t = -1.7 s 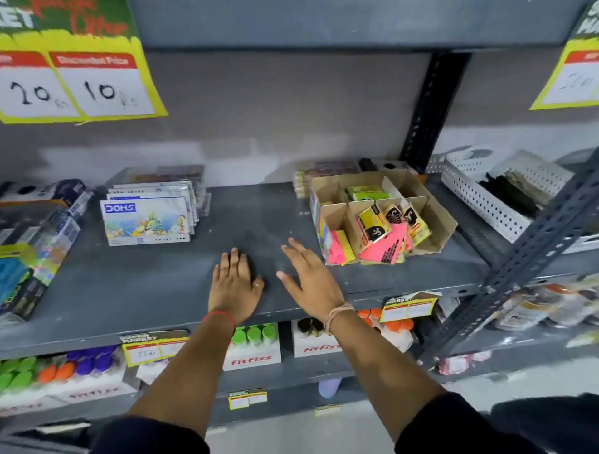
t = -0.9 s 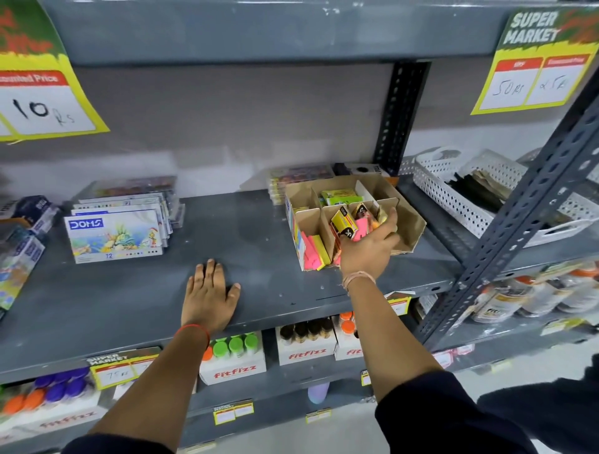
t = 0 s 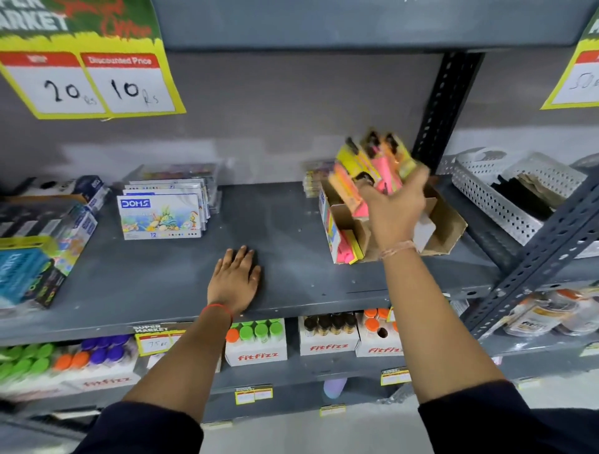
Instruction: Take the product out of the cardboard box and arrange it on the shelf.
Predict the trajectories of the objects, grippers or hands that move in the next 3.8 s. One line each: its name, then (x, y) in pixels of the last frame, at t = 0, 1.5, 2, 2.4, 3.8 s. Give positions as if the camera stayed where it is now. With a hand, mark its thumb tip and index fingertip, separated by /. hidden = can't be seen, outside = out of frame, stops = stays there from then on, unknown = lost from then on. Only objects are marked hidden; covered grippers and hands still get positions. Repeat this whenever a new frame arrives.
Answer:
orange sticky note pack: (346, 190) (279, 242) (280, 238) (280, 234) (221, 245)
left hand: (256, 264)/(251, 246) (235, 265)/(227, 245) (223, 266)/(215, 247) (221, 268)/(215, 248) (205, 269)/(201, 249)
right hand: (359, 182)/(393, 173) (286, 262)/(276, 217) (288, 244)/(280, 216) (290, 252)/(283, 219) (279, 237)/(285, 207)

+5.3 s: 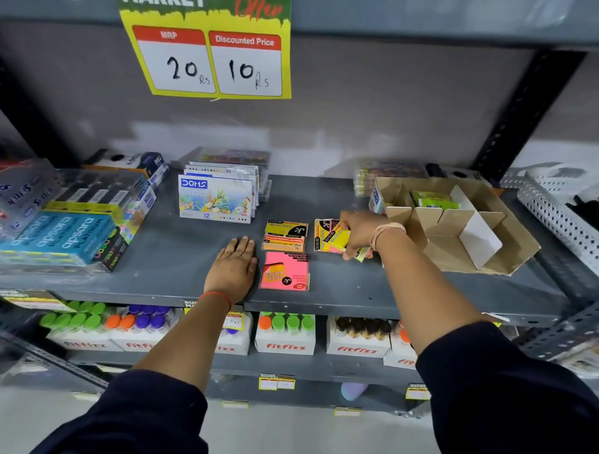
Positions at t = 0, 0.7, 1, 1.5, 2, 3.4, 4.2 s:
yellow sticky note pack: (341, 240) (341, 276) (337, 273) stops
pink sticky note pack: hidden (351, 233) (337, 235) (342, 235) (280, 258) (288, 271) (288, 271)
orange sticky note pack: hidden hidden hidden hidden (339, 228) (282, 234) (291, 233)
yellow sticky note pack: hidden hidden hidden hidden hidden (353, 227) (336, 219)
right hand: (345, 258)/(344, 230) (313, 269)/(337, 257) (330, 253)/(345, 240) (355, 250)/(341, 223) (291, 272)/(281, 247) (282, 251)/(277, 226) (336, 239)/(330, 204)

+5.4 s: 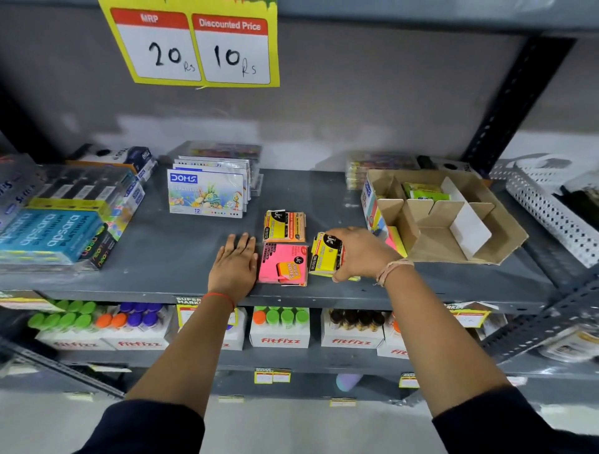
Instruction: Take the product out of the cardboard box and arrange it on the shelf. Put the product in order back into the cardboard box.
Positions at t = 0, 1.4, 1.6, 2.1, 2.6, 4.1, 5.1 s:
pink sticky note pack: (284, 264) (284, 264) (284, 264) (284, 265) (345, 216) (434, 235) (434, 235)
orange sticky note pack: (285, 227) (285, 227) (285, 227) (285, 227) (285, 227) (284, 225) (341, 221)
yellow sticky note pack: (328, 255) (424, 245) (435, 251) stops
left hand: (252, 252)/(251, 233) (254, 258)/(255, 237) (255, 258)/(256, 238) (255, 257)/(255, 237) (299, 255)/(296, 230) (297, 270)/(294, 249) (315, 262)/(306, 243)
right hand: (332, 278)/(324, 234) (440, 221)/(443, 227) (317, 227)/(329, 186) (287, 288)/(286, 254) (339, 238)/(358, 210) (295, 249)/(295, 200) (333, 246)/(348, 220)

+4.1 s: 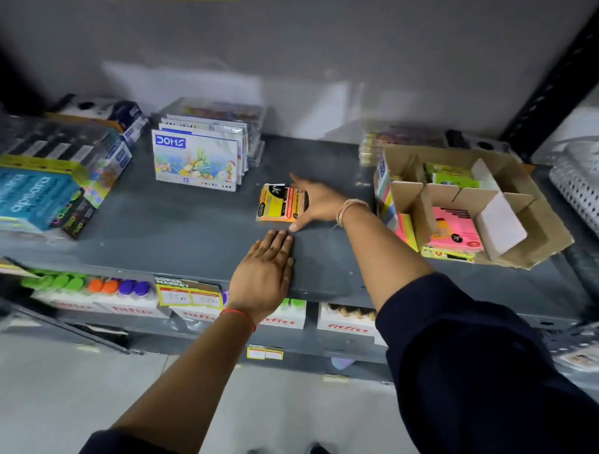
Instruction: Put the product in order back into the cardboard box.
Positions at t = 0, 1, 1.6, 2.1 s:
orange sticky note pack: (282, 203) (345, 206) (456, 216) (452, 218)
left hand: (289, 257)/(289, 232) (311, 250)/(303, 226) (339, 252)/(329, 224) (338, 252)/(329, 223)
right hand: (291, 231)/(297, 174) (332, 235)/(353, 205) (431, 227)/(460, 223) (460, 237)/(468, 215)

